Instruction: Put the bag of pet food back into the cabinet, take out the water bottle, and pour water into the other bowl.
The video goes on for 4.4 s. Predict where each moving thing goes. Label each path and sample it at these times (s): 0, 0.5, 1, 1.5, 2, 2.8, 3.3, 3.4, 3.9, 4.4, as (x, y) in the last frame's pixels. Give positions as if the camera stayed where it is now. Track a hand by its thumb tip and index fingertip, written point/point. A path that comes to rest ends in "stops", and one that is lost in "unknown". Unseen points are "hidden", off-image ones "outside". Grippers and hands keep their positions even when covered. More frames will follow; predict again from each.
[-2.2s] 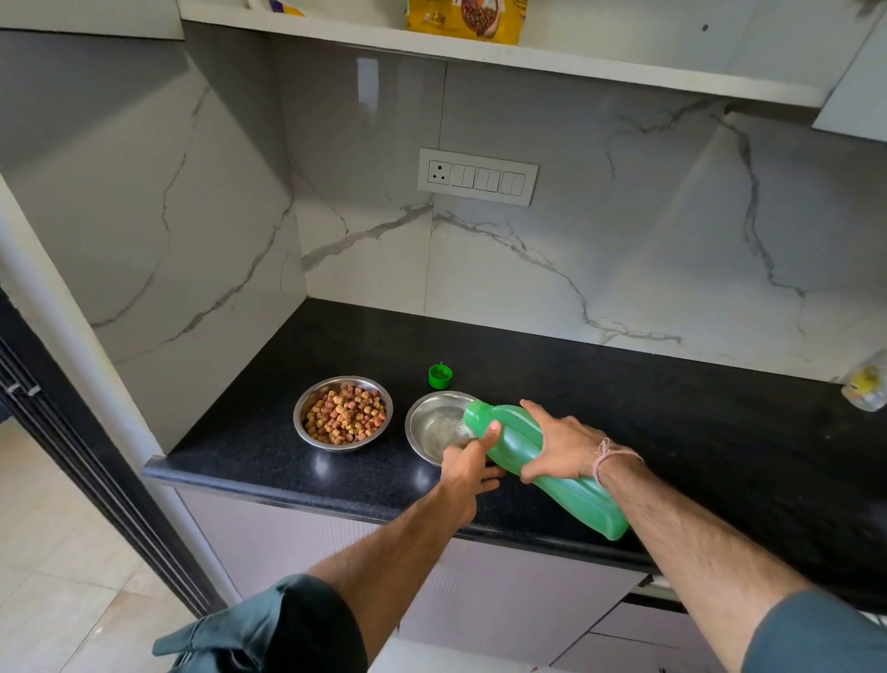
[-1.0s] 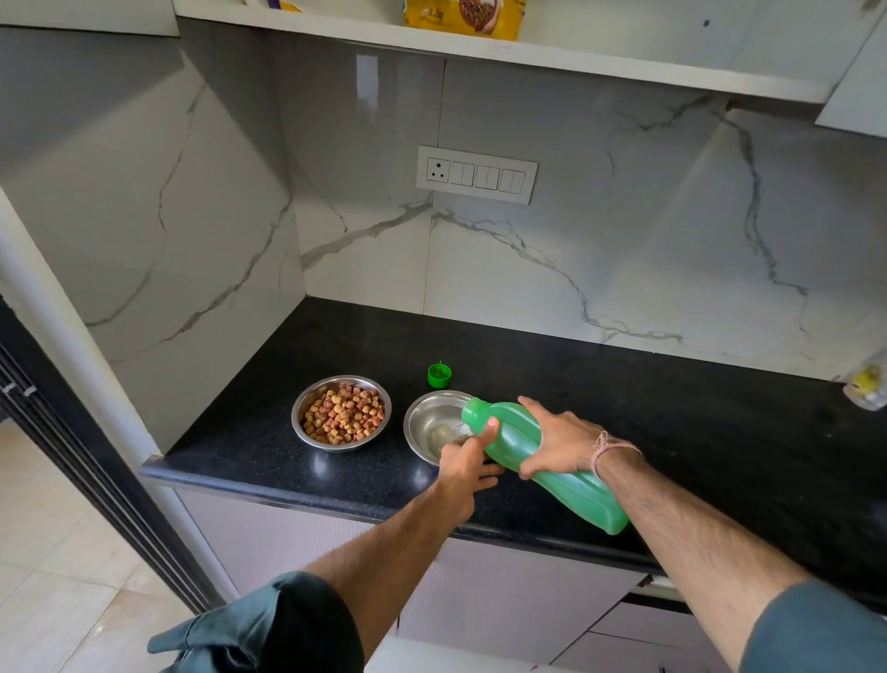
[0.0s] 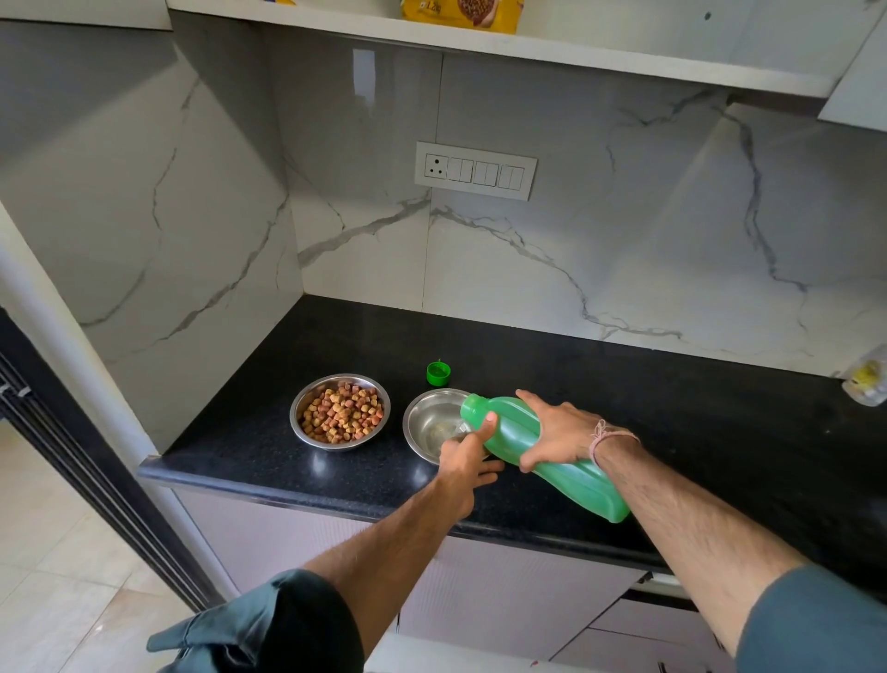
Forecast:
green water bottle: (547, 457) (546, 451) (545, 447) (544, 443) (542, 438) (540, 433) (537, 432) (536, 432) (532, 426) (527, 421)
left hand: (495, 417)/(492, 433) (493, 413)/(492, 432) (490, 412)/(491, 431) (489, 410)/(490, 431) (486, 408)/(487, 429) (483, 406)/(488, 427) (479, 407)/(485, 429) (478, 406)/(484, 430) (475, 402)/(482, 429) (470, 396)/(477, 429)
right hand: (522, 473)/(517, 389) (522, 468)/(517, 396) (520, 468)/(514, 394) (518, 464)/(512, 390) (516, 459)/(509, 386) (517, 455)/(506, 386) (511, 456)/(501, 387) (511, 454)/(501, 387) (506, 445)/(499, 393) (501, 438)/(498, 405)

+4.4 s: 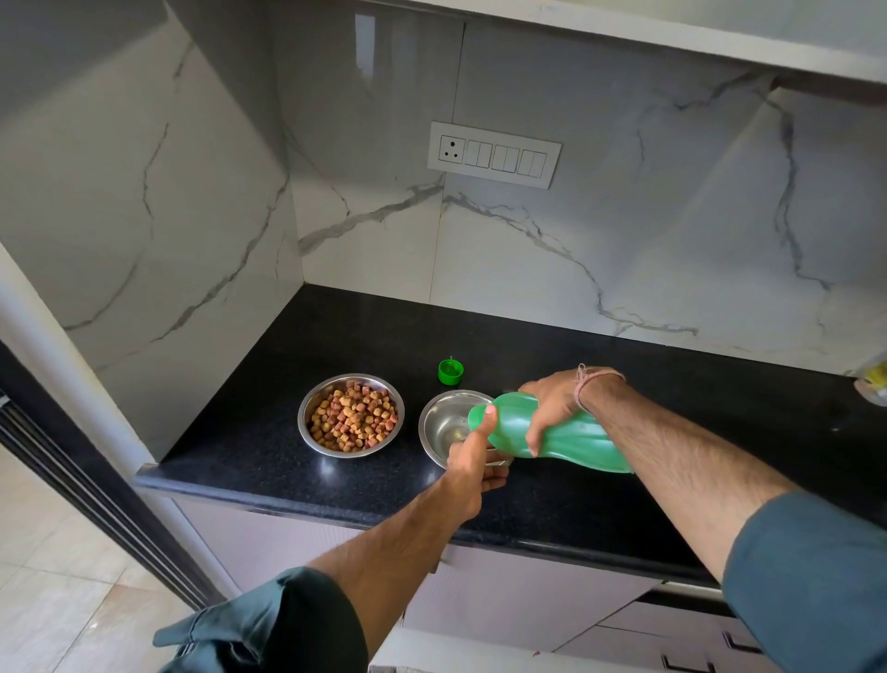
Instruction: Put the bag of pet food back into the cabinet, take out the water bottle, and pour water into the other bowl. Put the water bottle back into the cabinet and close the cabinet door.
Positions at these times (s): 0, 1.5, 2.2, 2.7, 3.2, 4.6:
green water bottle: (557, 432) (549, 394) (557, 369) (516, 346) (500, 351) (497, 344)
green bottle cap: (450, 372) (454, 368) (494, 324) (514, 271) (509, 282) (522, 294)
left hand: (496, 405)/(500, 437) (462, 369)/(448, 350) (495, 347)/(497, 313) (515, 290)/(514, 265) (519, 295)/(509, 270) (519, 304)/(526, 292)
right hand: (531, 452)/(524, 413) (522, 405)/(562, 354) (526, 384)/(570, 351) (494, 366)/(529, 336) (481, 374)/(511, 341) (481, 335)/(499, 317)

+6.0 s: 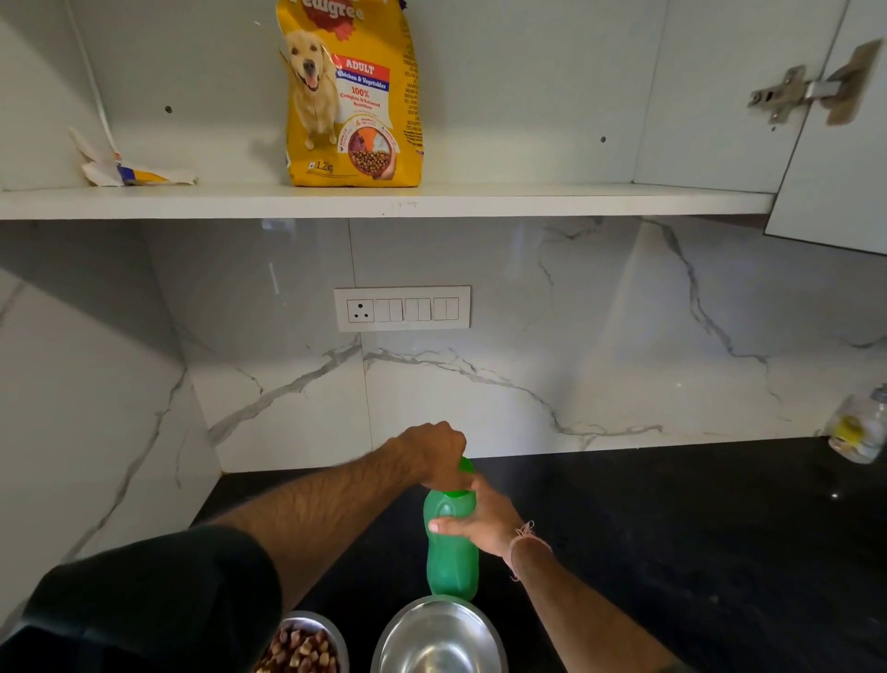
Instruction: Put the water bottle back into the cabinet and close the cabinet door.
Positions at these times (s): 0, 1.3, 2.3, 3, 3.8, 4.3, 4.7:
green water bottle: (452, 534) (453, 536) (504, 226) (511, 35) (493, 72) (495, 71) (501, 72)
green bottle cap: (462, 469) (466, 472) (527, 67) outside outside outside outside
left hand: (474, 483)/(449, 462) (470, 494)/(470, 468) (514, 146)/(462, 102) (508, 171)/(470, 115) (481, 158)/(446, 113) (474, 166)/(451, 134) (486, 178)/(445, 147)
right hand: (429, 530)/(449, 489) (427, 528)/(446, 485) (463, 293)/(513, 245) (472, 79)/(524, 72) (474, 150)/(517, 131) (471, 150)/(507, 153) (489, 144)/(529, 143)

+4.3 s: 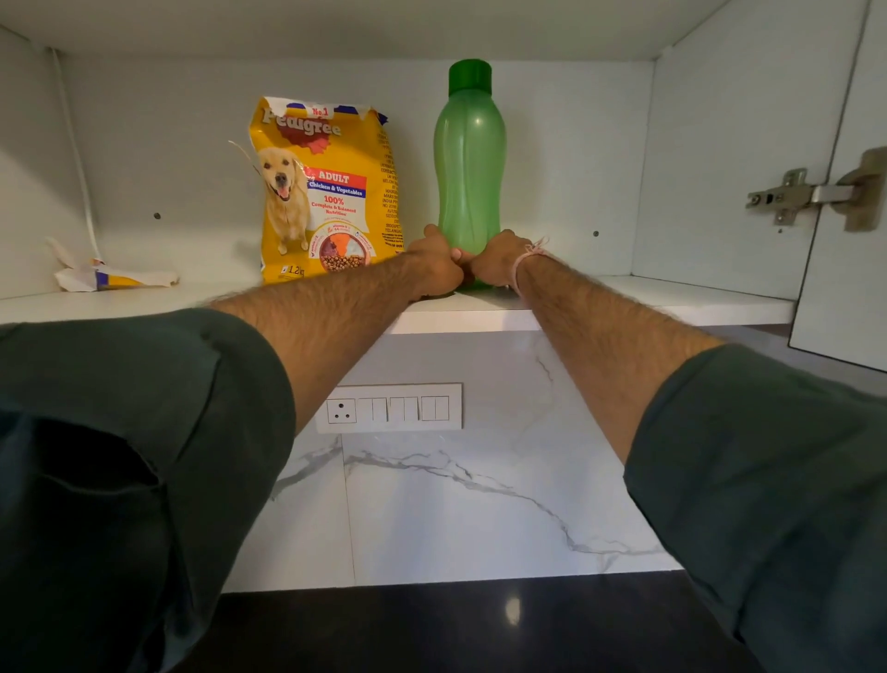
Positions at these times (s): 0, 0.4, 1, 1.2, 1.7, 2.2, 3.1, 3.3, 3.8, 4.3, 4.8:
cabinet door with instruction sheet: (850, 194) (850, 194) (850, 194) (850, 194) (850, 194) outside outside outside (721, 6) (674, 53) (710, 77)
left hand: (454, 266)/(431, 234) (465, 280)/(423, 249) (465, 305)/(448, 309) (568, 384)/(538, 377) unknown
right hand: (450, 252)/(491, 252) (466, 247)/(513, 243) (596, 288)/(604, 269) (752, 319)/(735, 283) unknown

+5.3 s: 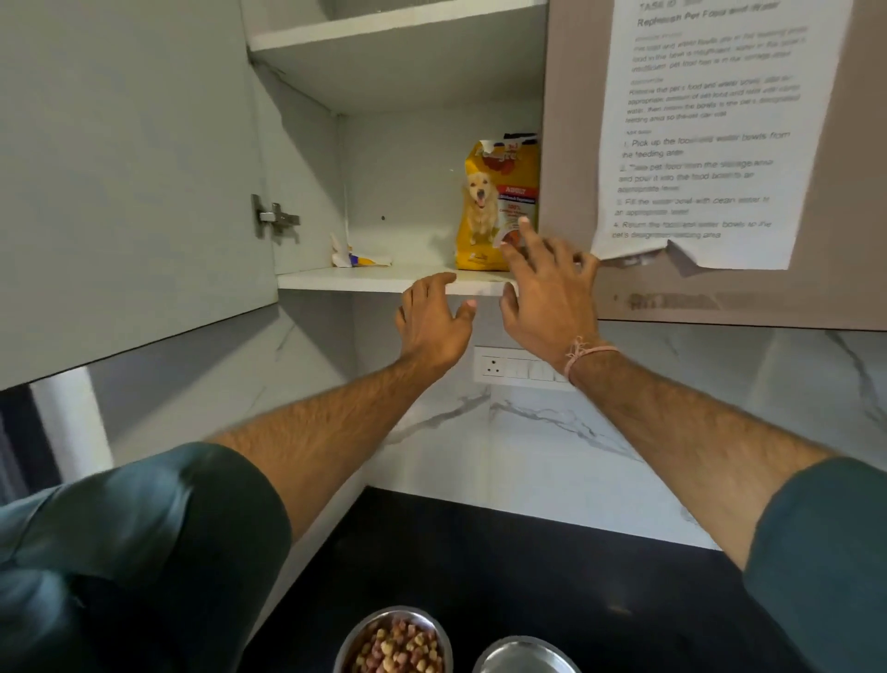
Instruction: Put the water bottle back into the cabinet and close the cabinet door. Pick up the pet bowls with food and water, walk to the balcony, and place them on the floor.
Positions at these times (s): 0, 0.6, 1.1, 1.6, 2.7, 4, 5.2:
cabinet door labeled WS 19: (127, 173) (127, 173) outside (121, 68) (342, 142) (376, 166) (382, 314)
left hand: (469, 296)/(451, 274) (185, 368)/(208, 377) outside (134, 368)/(142, 380) (473, 311)/(470, 199) (517, 303)/(513, 217) (464, 440)/(457, 379)
right hand: (509, 295)/(510, 251) (160, 310)/(175, 246) outside (46, 324)/(57, 207) (481, 291)/(511, 208) (509, 304)/(538, 214) (543, 421)/(562, 374)

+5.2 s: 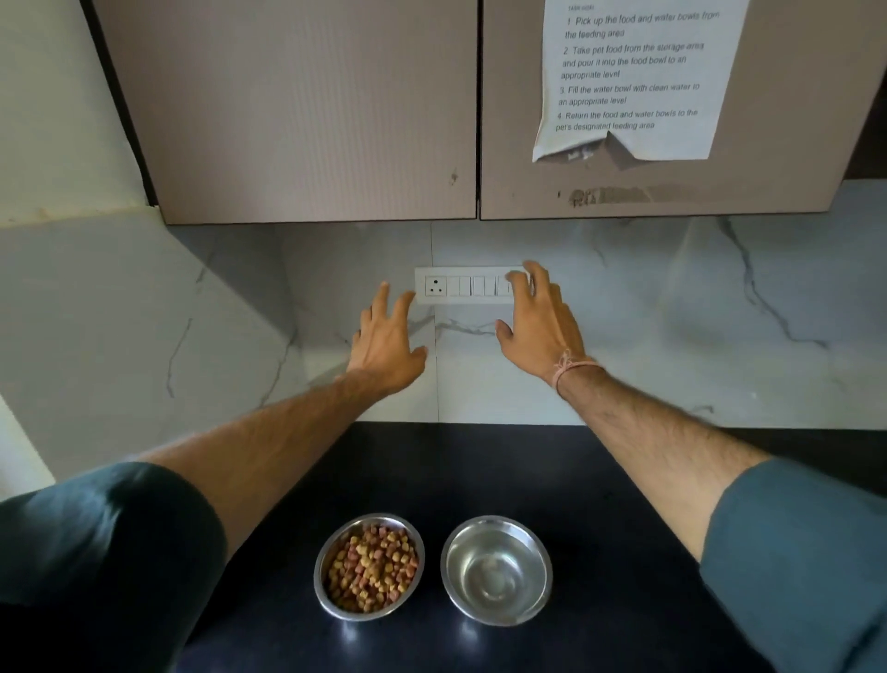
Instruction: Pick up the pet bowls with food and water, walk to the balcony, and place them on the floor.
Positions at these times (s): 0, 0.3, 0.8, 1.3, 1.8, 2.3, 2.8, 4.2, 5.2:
steel bowl of pet food: (370, 566) (370, 566) (373, 567) (370, 568) (352, 584) outside outside outside outside
steel water bowl: (496, 570) (496, 570) (495, 571) (496, 571) (481, 567) (364, 623) outside outside outside
left hand: (423, 351)/(410, 292) (378, 463)/(355, 423) (335, 568)/(332, 563) (332, 594)/(332, 581) (311, 617)/(311, 603) outside outside outside outside
right hand: (497, 324)/(512, 277) (521, 441)/(536, 406) (529, 557)/(544, 563) (537, 590)/(532, 573) (526, 586)/(511, 568) (415, 640)/(395, 626) outside outside outside

